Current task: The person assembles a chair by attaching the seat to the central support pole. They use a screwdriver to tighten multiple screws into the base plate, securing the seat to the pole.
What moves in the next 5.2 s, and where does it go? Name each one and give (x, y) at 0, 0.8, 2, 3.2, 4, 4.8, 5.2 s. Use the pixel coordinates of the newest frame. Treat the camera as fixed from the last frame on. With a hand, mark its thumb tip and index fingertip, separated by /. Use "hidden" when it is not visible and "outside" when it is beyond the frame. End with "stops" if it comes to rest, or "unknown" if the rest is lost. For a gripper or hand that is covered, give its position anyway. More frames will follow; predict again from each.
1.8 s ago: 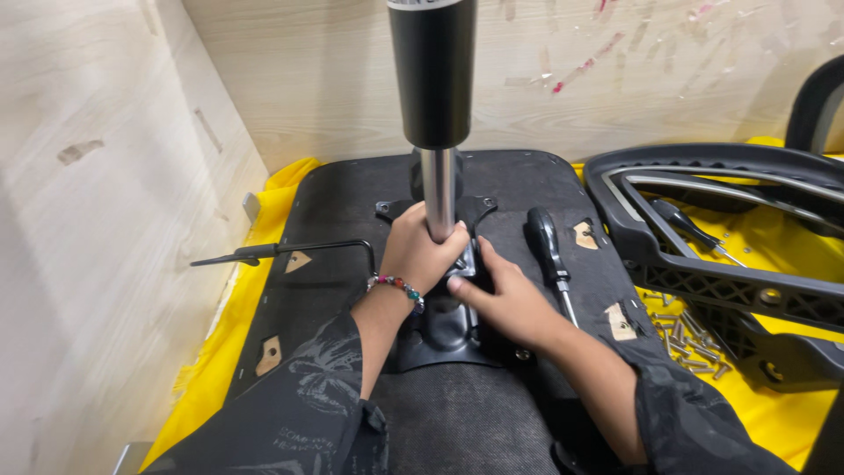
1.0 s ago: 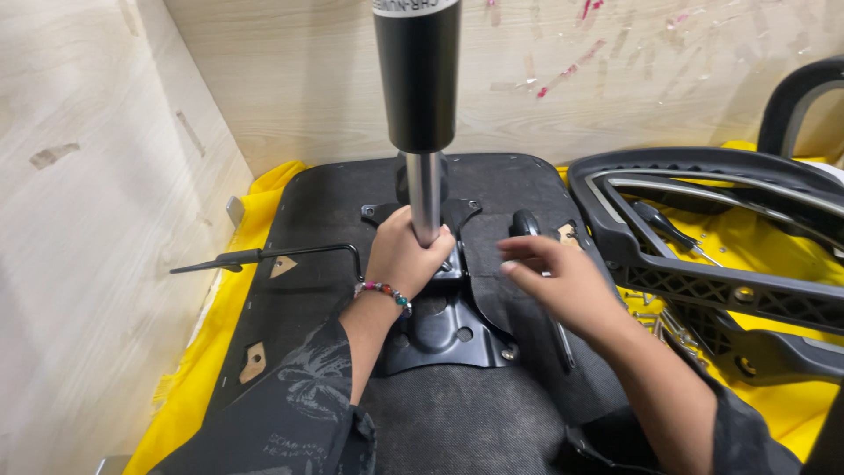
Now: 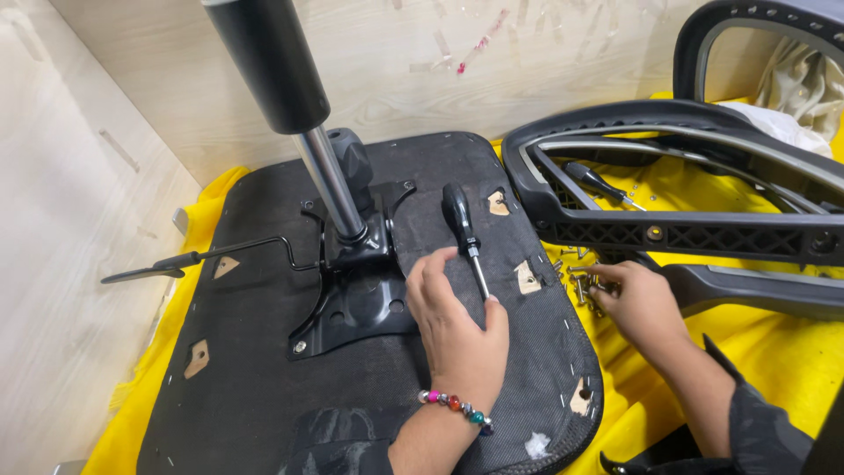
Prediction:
silver screw: hidden hidden (427, 243) (395, 173) (395, 184) (400, 183) (403, 183)
left hand: (490, 300)/(448, 251) (471, 301)/(457, 266) (418, 267)/(424, 237) (367, 232)/(343, 211) (365, 232)/(344, 216) (374, 230)/(328, 217) (370, 234)/(318, 210)
right hand: (593, 294)/(590, 272) (589, 289)/(599, 286) (454, 228)/(450, 239) (404, 174)/(409, 167) (403, 183)/(408, 177) (390, 172)/(412, 183) (399, 158)/(427, 190)

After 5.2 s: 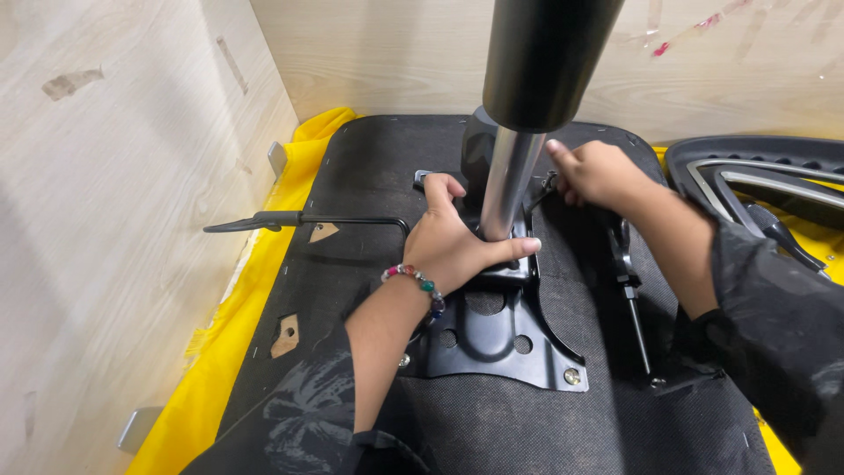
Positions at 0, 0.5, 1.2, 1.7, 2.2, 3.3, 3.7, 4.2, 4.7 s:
black-handled screwdriver: (625, 272) (625, 272) (625, 272) (625, 272) (625, 272) (625, 272) (626, 268) (749, 96) (649, 99)
left hand: (531, 249)/(454, 193) (522, 256)/(457, 160) (530, 259)/(457, 159) (533, 268)/(450, 157) (534, 269)/(450, 158) (529, 258)/(446, 157) stops
right hand: (550, 145)/(567, 191) (562, 198)/(548, 168) (538, 174)/(550, 180) (554, 168)/(551, 160) (538, 167)/(561, 187) (547, 172)/(584, 159) (594, 259)/(639, 265) (763, 69)/(792, 53) (639, 94)/(696, 48)

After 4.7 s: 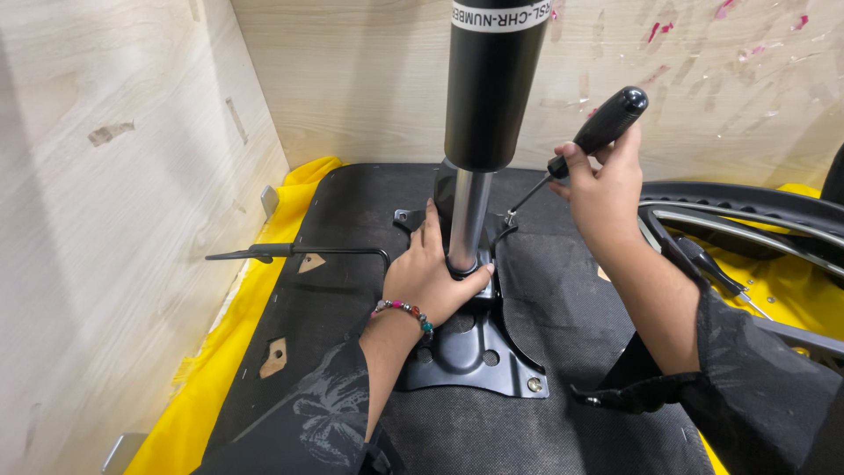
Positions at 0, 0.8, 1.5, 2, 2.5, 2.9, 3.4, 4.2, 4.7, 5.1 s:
black-handled screwdriver: (575, 153) (546, 135) (563, 135) (561, 139) (548, 135) (558, 132) (542, 130) (528, 130) (530, 134) (544, 132)
left hand: (491, 273)/(423, 200) (494, 276)/(422, 201) (556, 287)/(538, 248) (545, 263)/(536, 237) (540, 174)/(525, 144) (554, 160)/(533, 150) (524, 149)/(513, 141) (498, 139)/(524, 150) (491, 134)/(503, 133) (543, 168)/(513, 137)
right hand: (568, 149)/(604, 117) (531, 130)/(573, 107) (540, 114)/(565, 114) (535, 123)/(561, 123) (523, 133)/(550, 111) (533, 132)/(559, 106) (518, 134)/(528, 117) (527, 130)/(524, 99) (508, 136)/(533, 114) (528, 129)/(552, 99)

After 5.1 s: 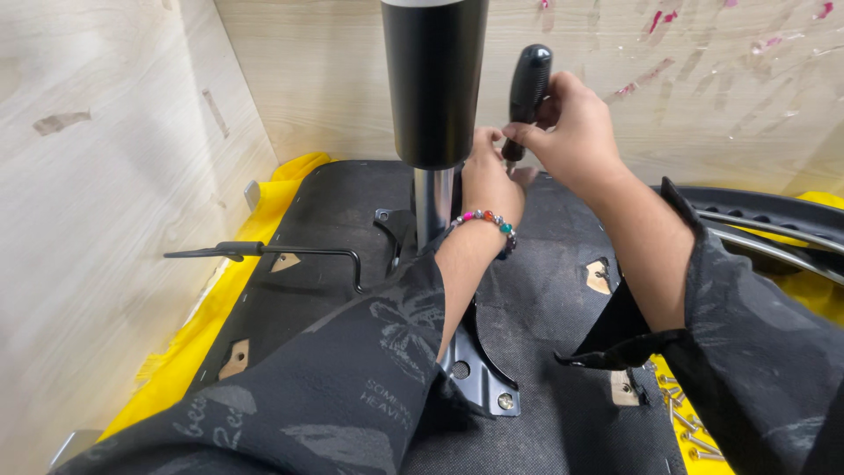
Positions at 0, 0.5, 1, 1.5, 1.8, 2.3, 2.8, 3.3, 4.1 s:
black-handled screwdriver: (518, 135) (512, 130) (509, 128) (531, 132) (526, 129) (507, 140) (508, 135) (508, 136) (498, 137)
left hand: (528, 171)/(498, 138) (514, 148)/(513, 143) (506, 137)/(506, 129) (534, 155)/(513, 120) (516, 143)/(519, 141) (476, 128)/(491, 122) (512, 140)/(493, 131) (518, 147)/(502, 132) (521, 154)/(491, 133)
right hand: (510, 130)/(535, 99) (518, 118)/(526, 88) (508, 128)/(519, 83) (517, 112)/(567, 95) (524, 108)/(530, 82) (487, 127)/(534, 98) (500, 132)/(520, 100) (506, 130)/(518, 94) (491, 131)/(513, 100)

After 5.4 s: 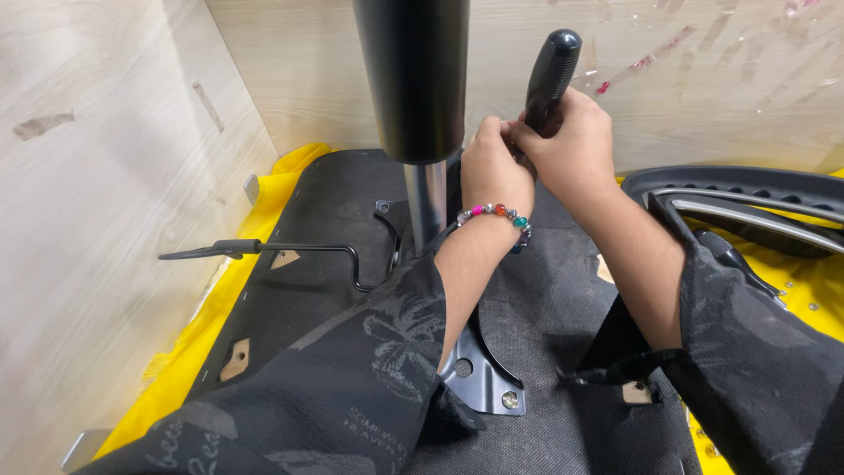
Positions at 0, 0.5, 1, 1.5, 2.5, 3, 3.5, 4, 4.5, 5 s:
black-handled screwdriver: (534, 124) (524, 121) (516, 123) (528, 127) (515, 128) (520, 119) (511, 128) (530, 123) (509, 125) (508, 119)
left hand: (517, 147)/(512, 135) (536, 147)/(491, 102) (524, 138)/(514, 118) (542, 147)/(525, 135) (528, 132)/(504, 113) (545, 153)/(515, 126) (515, 143)/(512, 117) (525, 157)/(499, 128) (505, 133)/(504, 121) (511, 122)/(496, 109)
right hand: (504, 126)/(530, 122) (518, 130)/(534, 103) (518, 113)/(527, 62) (539, 66)/(530, 39) (502, 106)/(533, 65) (502, 101)/(531, 56) (491, 114)/(536, 84) (516, 109)/(561, 78) (520, 93)/(519, 73) (489, 106)/(519, 73)

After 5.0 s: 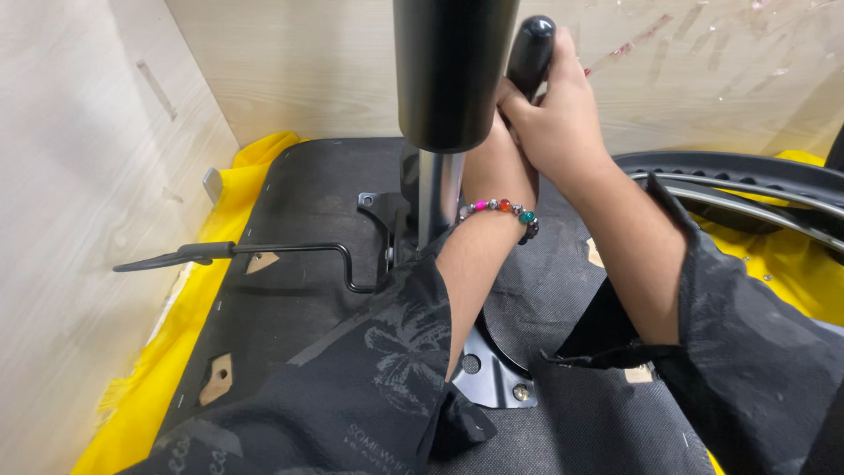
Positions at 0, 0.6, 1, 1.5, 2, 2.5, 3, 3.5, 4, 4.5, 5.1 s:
left hand: (518, 104)/(499, 89) (524, 124)/(497, 102) (516, 114)/(502, 100) (526, 123)/(511, 105) (532, 123)/(506, 115) (514, 124)/(507, 105) (520, 123)/(511, 121) (524, 135)/(501, 114) (512, 139)/(502, 116) (514, 126)/(498, 115) (488, 113)/(517, 108)
right hand: (496, 85)/(529, 50) (486, 88)/(514, 60) (519, 77)/(520, 48) (503, 99)/(537, 64) (506, 109)/(529, 76) (520, 97)/(520, 60) (506, 113)/(539, 90) (507, 107)/(522, 82) (510, 107)/(517, 69) (512, 104)/(510, 90) (501, 122)/(515, 108)

